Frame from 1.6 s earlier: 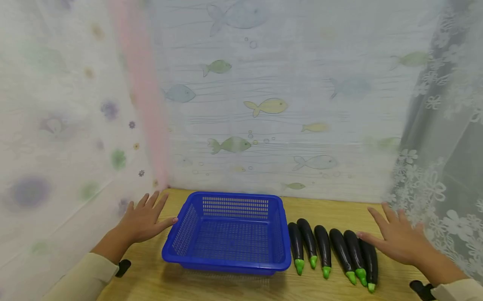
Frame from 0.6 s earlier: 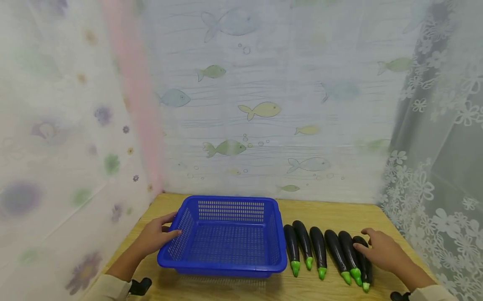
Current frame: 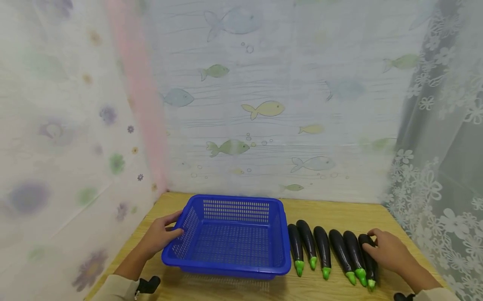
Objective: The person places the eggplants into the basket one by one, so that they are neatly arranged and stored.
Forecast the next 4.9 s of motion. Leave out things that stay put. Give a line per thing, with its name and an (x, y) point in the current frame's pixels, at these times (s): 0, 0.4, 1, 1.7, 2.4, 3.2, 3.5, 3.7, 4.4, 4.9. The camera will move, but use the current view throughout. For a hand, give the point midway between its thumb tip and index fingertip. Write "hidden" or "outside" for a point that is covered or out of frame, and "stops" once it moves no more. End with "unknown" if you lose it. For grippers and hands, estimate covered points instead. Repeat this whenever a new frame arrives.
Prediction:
dark purple eggplant with pale green stem: (369, 260) (362, 248) (341, 235) (312, 225) (278, 221) (243, 225) (231, 231) (224, 235) (206, 240) (200, 240)
right hand: (362, 239) (357, 228) (338, 216) (310, 208) (276, 202) (243, 209) (231, 215) (225, 218) (210, 225) (206, 225)

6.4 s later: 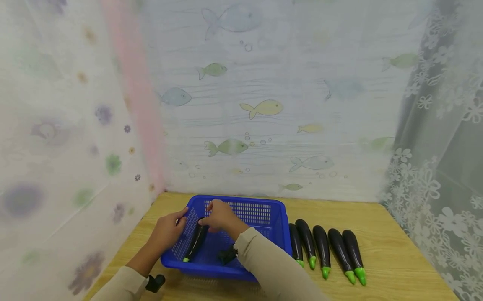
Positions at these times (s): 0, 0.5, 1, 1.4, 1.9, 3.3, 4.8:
right hand: (201, 217) (215, 211) (235, 210) (259, 214) (282, 214) (342, 228) (351, 235)

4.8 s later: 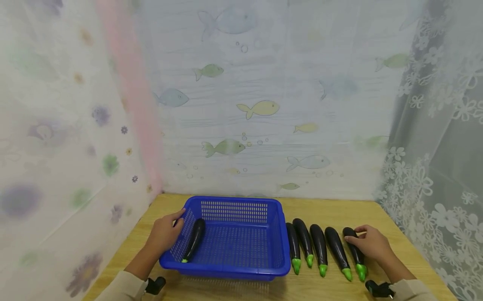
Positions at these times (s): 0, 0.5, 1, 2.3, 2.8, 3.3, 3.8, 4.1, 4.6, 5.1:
dark purple eggplant with green stem: (355, 253) (351, 243) (340, 236) (310, 220) (292, 219) (273, 219) (259, 222) (252, 224) (239, 228) (228, 234)
right hand: (347, 233) (345, 225) (335, 217) (308, 201) (290, 200) (272, 201) (258, 204) (251, 205) (239, 210) (229, 217)

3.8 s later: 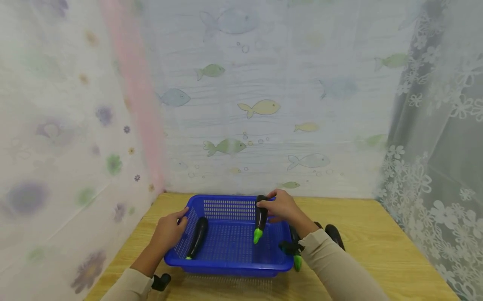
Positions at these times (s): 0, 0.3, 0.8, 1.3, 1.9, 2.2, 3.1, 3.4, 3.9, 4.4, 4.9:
dark purple eggplant with green stem: (260, 219) (254, 221) (241, 226) (231, 232) (220, 238) (214, 239) (210, 239) stops
right hand: (259, 202) (253, 203) (241, 209) (231, 215) (221, 223) (217, 224) (214, 226) (215, 225) (217, 222) (217, 216) (222, 208)

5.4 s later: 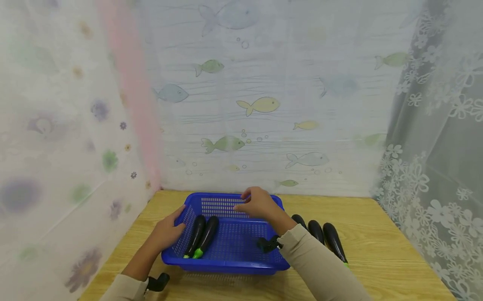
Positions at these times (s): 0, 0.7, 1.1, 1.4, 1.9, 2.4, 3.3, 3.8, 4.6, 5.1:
dark purple eggplant with green stem: (336, 246) (336, 246) (336, 246) (336, 246) (336, 246) (340, 248) (341, 247) (337, 242) (322, 228) (311, 223)
left hand: (183, 214) (183, 214) (182, 214) (183, 213) (182, 214) (183, 213) (183, 213) (182, 214) (190, 230) (188, 231)
right hand: (236, 204) (263, 203) (291, 207) (307, 213) (322, 221) (328, 227) (332, 227) (329, 222) (317, 209) (306, 203)

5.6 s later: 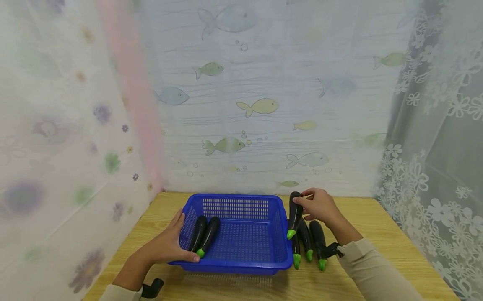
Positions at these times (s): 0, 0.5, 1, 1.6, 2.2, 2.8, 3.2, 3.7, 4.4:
dark purple eggplant with green stem: (295, 215) (279, 215) (263, 216) (249, 223) (238, 231) (230, 236) (225, 238) (221, 239) (219, 239)
right hand: (294, 198) (279, 196) (263, 198) (249, 207) (240, 217) (233, 222) (230, 222) stops

